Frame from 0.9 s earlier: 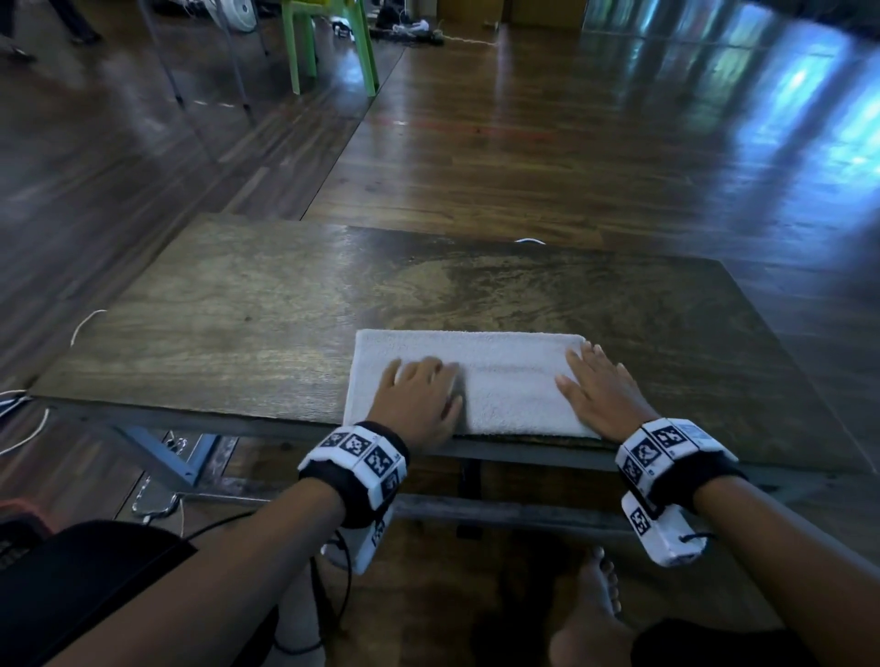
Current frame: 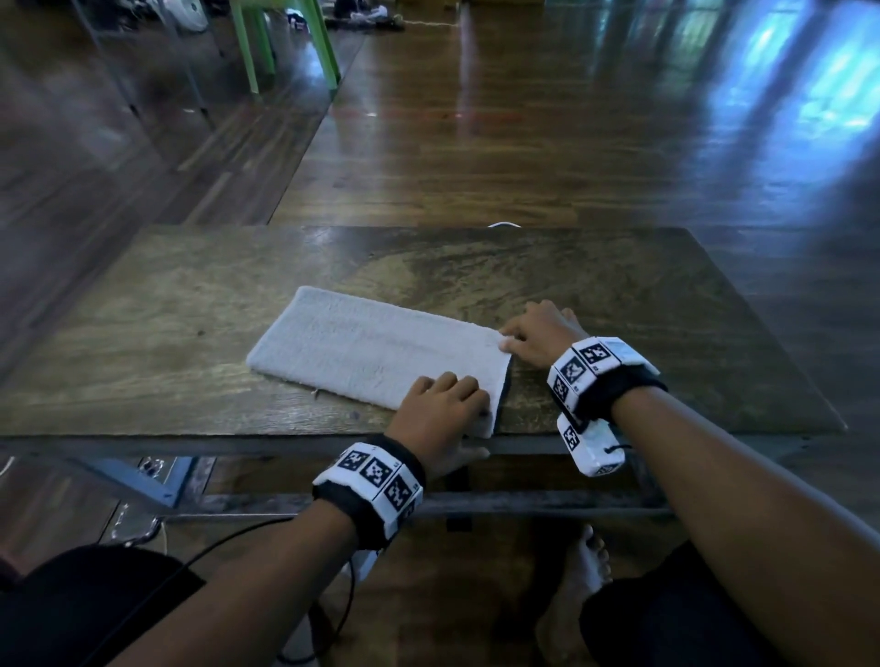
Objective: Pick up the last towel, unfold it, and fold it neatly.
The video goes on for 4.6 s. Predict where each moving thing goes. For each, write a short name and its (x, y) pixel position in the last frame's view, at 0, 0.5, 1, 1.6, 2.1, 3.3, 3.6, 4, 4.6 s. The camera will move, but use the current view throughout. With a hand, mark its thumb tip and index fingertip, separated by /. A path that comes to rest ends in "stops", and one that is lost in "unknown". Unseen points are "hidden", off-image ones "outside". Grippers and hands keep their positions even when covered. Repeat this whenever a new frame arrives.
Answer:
white striped towel: (382, 353) (422, 357) (419, 365) (403, 371) (405, 376) (468, 416) (471, 413) (481, 417) (469, 413)
left hand: (491, 445)/(486, 405) (513, 418)/(504, 407) (425, 395)/(406, 396) (344, 359)/(331, 376) (339, 365)/(335, 372) (416, 349)/(415, 356) (414, 346)/(411, 350) (448, 372)/(454, 352) (431, 372)/(418, 338)
right hand: (502, 340)/(502, 330) (532, 323)/(536, 309) (500, 309)/(480, 292) (399, 299)/(397, 302) (393, 310)/(388, 308) (495, 349)/(501, 348) (496, 346)/(492, 346) (490, 363)/(486, 349) (488, 379)/(492, 340)

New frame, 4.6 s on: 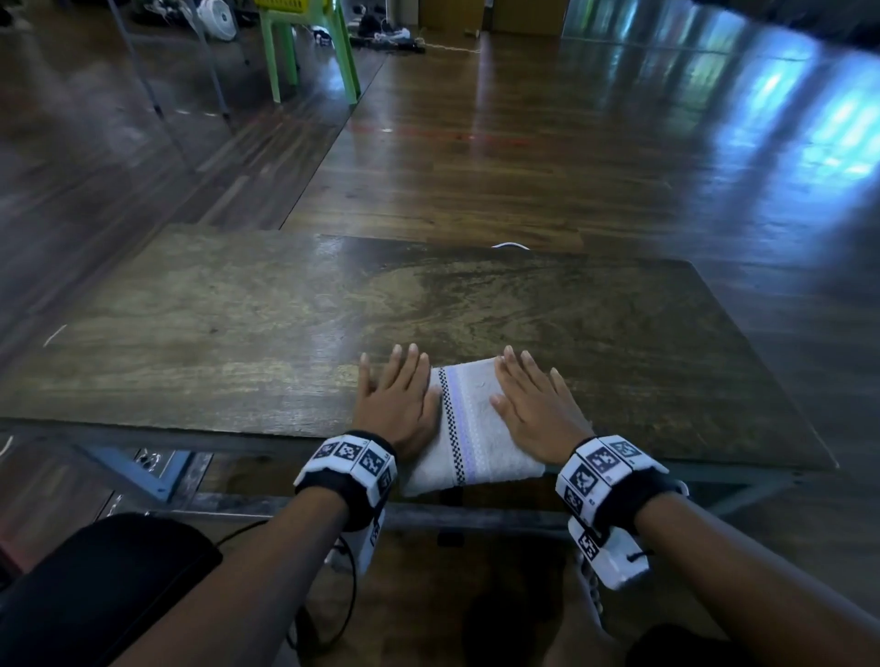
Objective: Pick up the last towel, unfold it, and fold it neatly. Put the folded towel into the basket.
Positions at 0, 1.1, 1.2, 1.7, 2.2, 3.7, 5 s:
white striped towel: (472, 426) (463, 418) (464, 425) (373, 406) outside outside outside
left hand: (438, 384)/(426, 350) (406, 403)/(398, 422) (412, 415)/(409, 425) (236, 384)/(249, 369) unknown
right hand: (493, 394)/(498, 357) (512, 387)/(506, 390) (517, 403)/(507, 397) (469, 357)/(453, 353) outside outside outside

